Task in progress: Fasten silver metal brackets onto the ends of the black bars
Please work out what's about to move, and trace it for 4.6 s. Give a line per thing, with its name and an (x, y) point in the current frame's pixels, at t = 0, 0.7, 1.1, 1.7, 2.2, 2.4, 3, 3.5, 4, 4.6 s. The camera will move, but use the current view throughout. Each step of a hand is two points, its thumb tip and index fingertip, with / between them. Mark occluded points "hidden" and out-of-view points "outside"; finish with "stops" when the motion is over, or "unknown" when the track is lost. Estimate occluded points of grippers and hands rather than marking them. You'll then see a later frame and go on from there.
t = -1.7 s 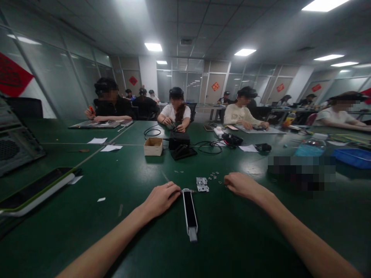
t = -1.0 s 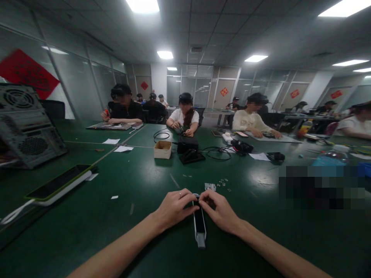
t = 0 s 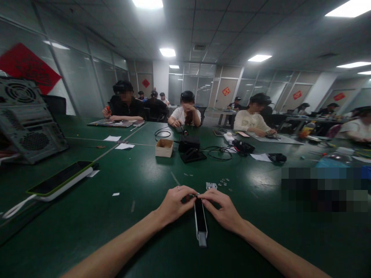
left hand: (195, 198)/(197, 196) (186, 196)/(189, 195) (187, 195)/(191, 194) (191, 198)/(193, 195) (190, 195)/(191, 195) (189, 195)/(190, 195) (188, 197)/(190, 196) (189, 197)/(190, 196) (188, 195)/(190, 191) (196, 202)/(198, 203)
right hand: (205, 200)/(198, 198) (208, 197)/(205, 198) (208, 197)/(205, 198) (207, 198)/(204, 199) (209, 194)/(208, 194) (227, 183)/(226, 183) (230, 184)/(225, 181) (231, 187)/(230, 187) (229, 184)/(226, 183) (204, 203)/(202, 204)

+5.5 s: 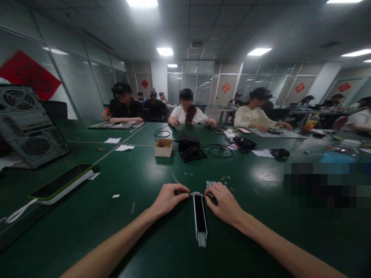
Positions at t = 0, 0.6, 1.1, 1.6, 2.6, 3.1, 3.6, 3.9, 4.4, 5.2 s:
left hand: (188, 195)/(191, 193) (190, 197)/(193, 193) (190, 197)/(190, 196) (190, 197)/(190, 197) (200, 207)/(201, 204) (182, 197)/(184, 195) (185, 197)/(186, 195) stops
right hand: (207, 197)/(206, 197) (205, 198)/(203, 199) (227, 178)/(222, 177) (226, 177)/(225, 179) (202, 203)/(200, 205) (207, 196)/(205, 197) (207, 196)/(204, 199) stops

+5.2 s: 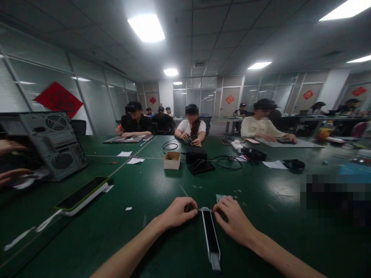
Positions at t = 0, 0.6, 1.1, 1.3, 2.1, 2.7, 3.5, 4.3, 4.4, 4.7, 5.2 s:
left hand: (196, 212)/(198, 211) (197, 212)/(198, 212) (199, 213)/(200, 214) (198, 214)/(197, 211) (197, 212)/(198, 212) (197, 211)/(198, 211) (197, 213)/(197, 212) (210, 217)/(208, 219) (206, 214)/(208, 216) (192, 208)/(195, 209) (195, 212)/(197, 212)
right hand: (216, 211)/(213, 213) (215, 210)/(212, 213) (214, 211)/(211, 214) (214, 211)/(211, 214) (226, 196)/(223, 197) (238, 190)/(235, 190) (237, 188)/(235, 190) (212, 215)/(210, 221) (212, 216)/(207, 219) (220, 207)/(215, 205) (218, 213)/(214, 214)

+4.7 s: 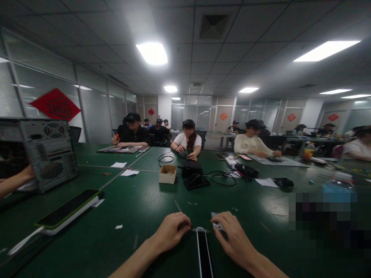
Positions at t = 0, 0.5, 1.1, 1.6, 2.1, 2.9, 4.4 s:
black bar with white frame: (204, 256) (203, 255) (207, 255) (208, 255) (210, 258) stops
left hand: (188, 228)/(192, 228) (191, 232)/(193, 232) (193, 235)/(194, 235) (193, 235)/(191, 234) (194, 232)/(195, 233) (192, 229)/(194, 230) (196, 234)/(197, 232)
right hand: (217, 227)/(211, 225) (215, 233)/(210, 235) stops

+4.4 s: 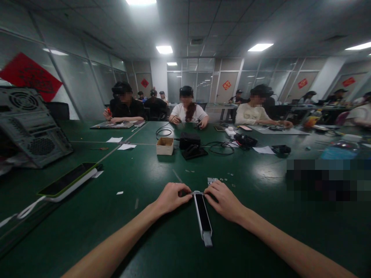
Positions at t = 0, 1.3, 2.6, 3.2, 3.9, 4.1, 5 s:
silver metal bracket: hidden hidden (212, 187) (213, 184) (184, 183) (180, 191) (182, 195)
left hand: (191, 196)/(192, 194) (192, 197)/(192, 194) (191, 197)/(194, 190) (190, 191)/(192, 186) (180, 177)/(185, 179) (180, 183)/(183, 183) (186, 191)/(187, 192)
right hand: (206, 195)/(203, 195) (207, 195)/(204, 195) (214, 183)/(213, 176) (217, 181)/(214, 181) (211, 191)/(207, 186) (211, 189)/(209, 190) (207, 196)/(205, 198)

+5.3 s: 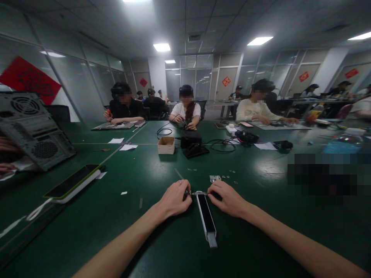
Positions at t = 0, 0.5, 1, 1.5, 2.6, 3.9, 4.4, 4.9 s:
silver metal bracket: (215, 178) (213, 179) (215, 179) (212, 192) (211, 195) (213, 199) stops
right hand: (210, 195)/(208, 196) (213, 189)/(212, 188) (220, 183)/(217, 179) (215, 200)/(207, 189) (211, 203)/(206, 194) (236, 183)/(232, 181) (221, 188)/(218, 189) (230, 177)/(228, 175)

